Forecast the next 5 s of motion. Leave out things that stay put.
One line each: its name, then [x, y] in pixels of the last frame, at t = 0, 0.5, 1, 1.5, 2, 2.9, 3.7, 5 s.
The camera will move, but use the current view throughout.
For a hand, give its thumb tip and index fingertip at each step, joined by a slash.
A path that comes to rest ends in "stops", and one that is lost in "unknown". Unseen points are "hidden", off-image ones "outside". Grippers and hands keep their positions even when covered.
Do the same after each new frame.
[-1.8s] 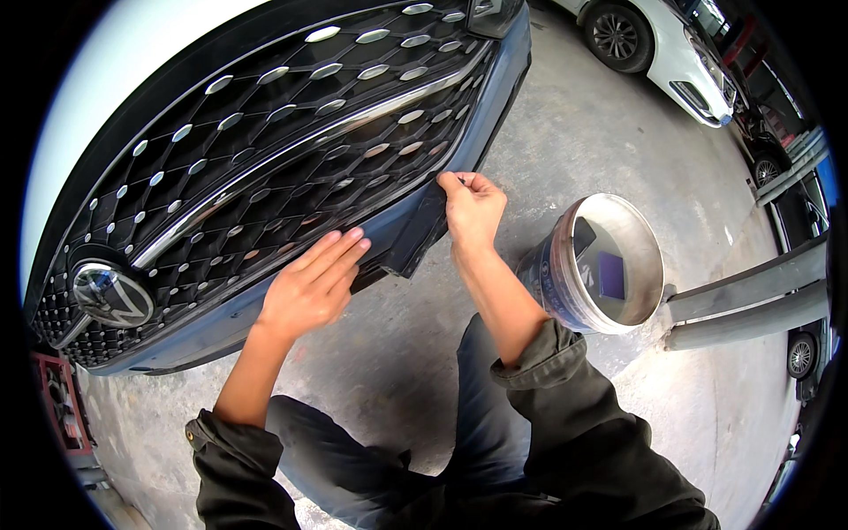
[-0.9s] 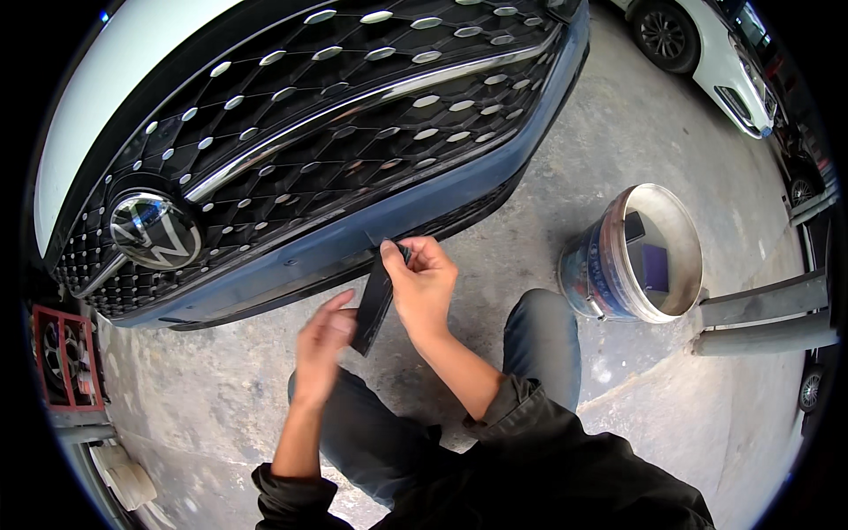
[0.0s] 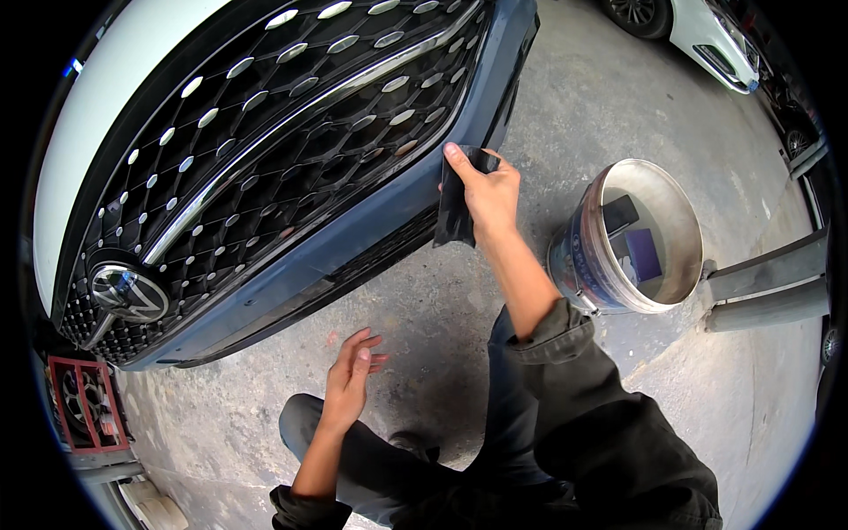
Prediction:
black sandpaper sheet: [458, 199] [365, 257] [337, 278] [338, 275] [459, 178] [508, 63] [485, 115] [489, 187]
left hand: [362, 348]/[367, 329] [344, 348]/[352, 334] [304, 361]/[313, 346] [267, 354]/[273, 342] [314, 283]/[330, 263] [316, 288]/[328, 269] [316, 286]/[326, 267] [141, 130]/[147, 74]
right hand: [446, 150]/[451, 164] [359, 215]/[369, 231] [319, 243]/[330, 257] [324, 240]/[337, 252] [441, 152]/[444, 166] [482, 45]/[491, 55] [468, 76]/[479, 86] [465, 192]/[477, 175]

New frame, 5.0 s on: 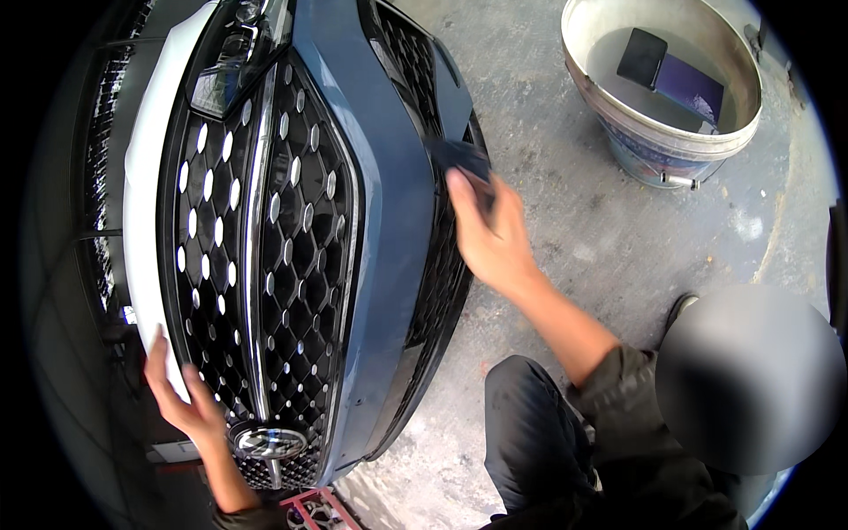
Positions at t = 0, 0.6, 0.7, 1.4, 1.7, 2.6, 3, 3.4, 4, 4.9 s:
black sandpaper sheet: [464, 168] [362, 212] [351, 299] [348, 371] [361, 292] [351, 350] [360, 295] [363, 238] [354, 351] [361, 206]
left hand: [188, 361]/[165, 333] [168, 355]/[145, 318] [167, 357]/[143, 320] [161, 347]/[143, 310] stops
right hand: [440, 198]/[449, 165] [333, 248]/[394, 170] [348, 306]/[379, 236] [342, 370]/[367, 322] [324, 315]/[396, 272] [323, 360]/[388, 315] [323, 294]/[403, 254] [328, 251]/[408, 207] [321, 352]/[390, 305] [323, 226]/[409, 184]

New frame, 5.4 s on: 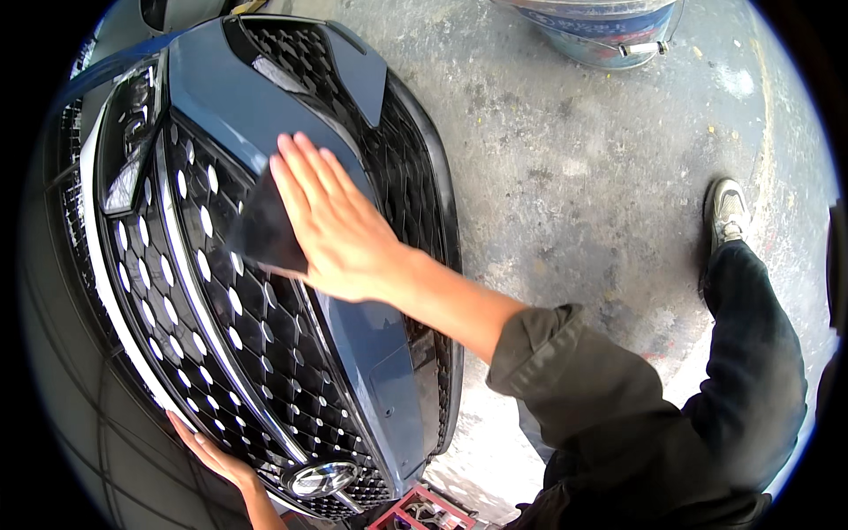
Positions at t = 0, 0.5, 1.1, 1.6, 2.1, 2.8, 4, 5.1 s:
black sandpaper sheet: [273, 225] [324, 314] [380, 379] [424, 189] [396, 177] [391, 163] [419, 301] [421, 329]
right hand: [302, 267]/[290, 173] [320, 342]/[349, 261] [388, 394]/[384, 341] [397, 162]/[393, 169] [380, 156]/[382, 153] [368, 153]/[371, 149] [402, 301]/[405, 295] [418, 304]/[411, 301]

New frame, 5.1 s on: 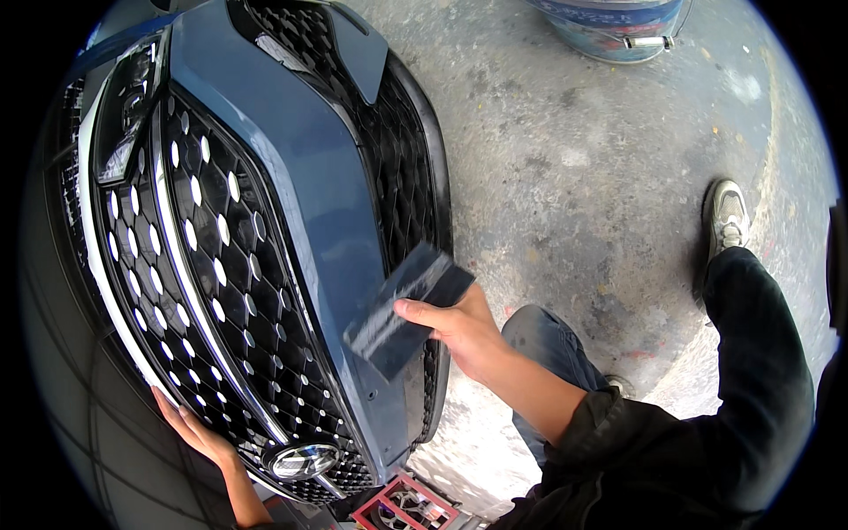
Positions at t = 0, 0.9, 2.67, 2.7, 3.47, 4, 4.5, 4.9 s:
black sandpaper sheet: [408, 310] [353, 364] [333, 208] [332, 201] [262, 220] [265, 221] [247, 164] [277, 215]
left hand: [178, 410]/[153, 389] [175, 410]/[153, 389] [177, 421]/[163, 409] stops
right hand: [405, 283]/[399, 281] [361, 377]/[365, 315] [316, 247]/[330, 158] [314, 240]/[329, 154] [290, 251]/[271, 153] [288, 244]/[265, 152] [248, 206]/[279, 108] [302, 228]/[270, 144]

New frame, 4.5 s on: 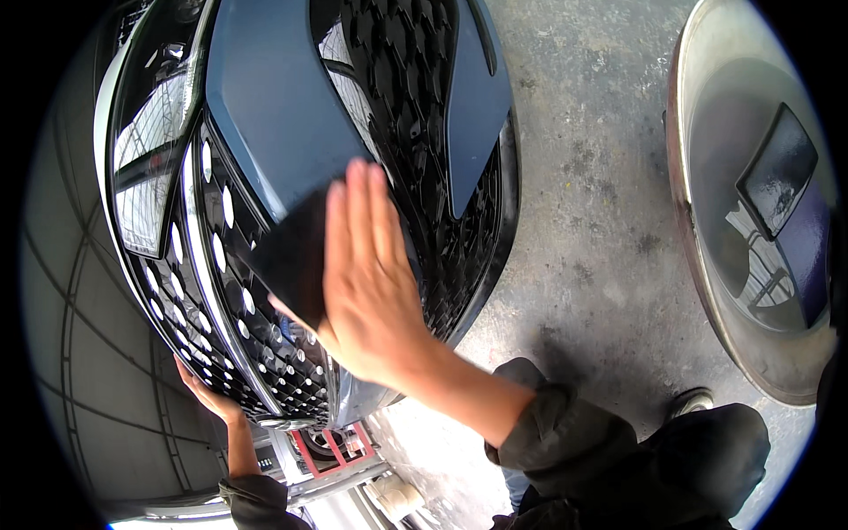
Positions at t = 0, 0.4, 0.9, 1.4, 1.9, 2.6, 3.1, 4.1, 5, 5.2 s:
black sandpaper sheet: [305, 257] [328, 318] [328, 317] [316, 290] [369, 385] hidden hidden hidden hidden hidden
blue and white plastic bucket: [753, 205] [753, 205] [753, 205] [753, 205] [753, 205] [753, 205] [733, 189] outside outside outside
right hand: [300, 297]/[352, 189] [348, 321]/[333, 235] [364, 313]/[312, 238] [357, 322]/[352, 236] [391, 378]/[372, 334] unknown

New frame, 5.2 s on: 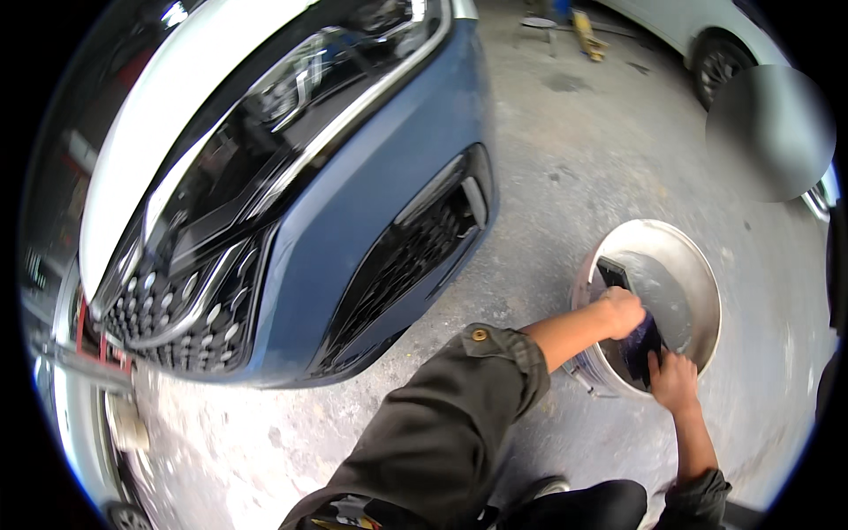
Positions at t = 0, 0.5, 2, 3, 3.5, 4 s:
black sandpaper sheet: [644, 351] [649, 351] [450, 357] [390, 247] [346, 319] [331, 348]
left hand: [615, 326]/[616, 323] [412, 307]/[418, 266] [455, 374]/[467, 364] [446, 405]/[442, 385] [429, 396]/[427, 376] [400, 458]/[396, 442]
right hand: [653, 353]/[659, 361] [656, 356]/[653, 351] [436, 364]/[420, 330] [374, 237]/[369, 242] [342, 310]/[338, 314] [328, 345]/[330, 348]

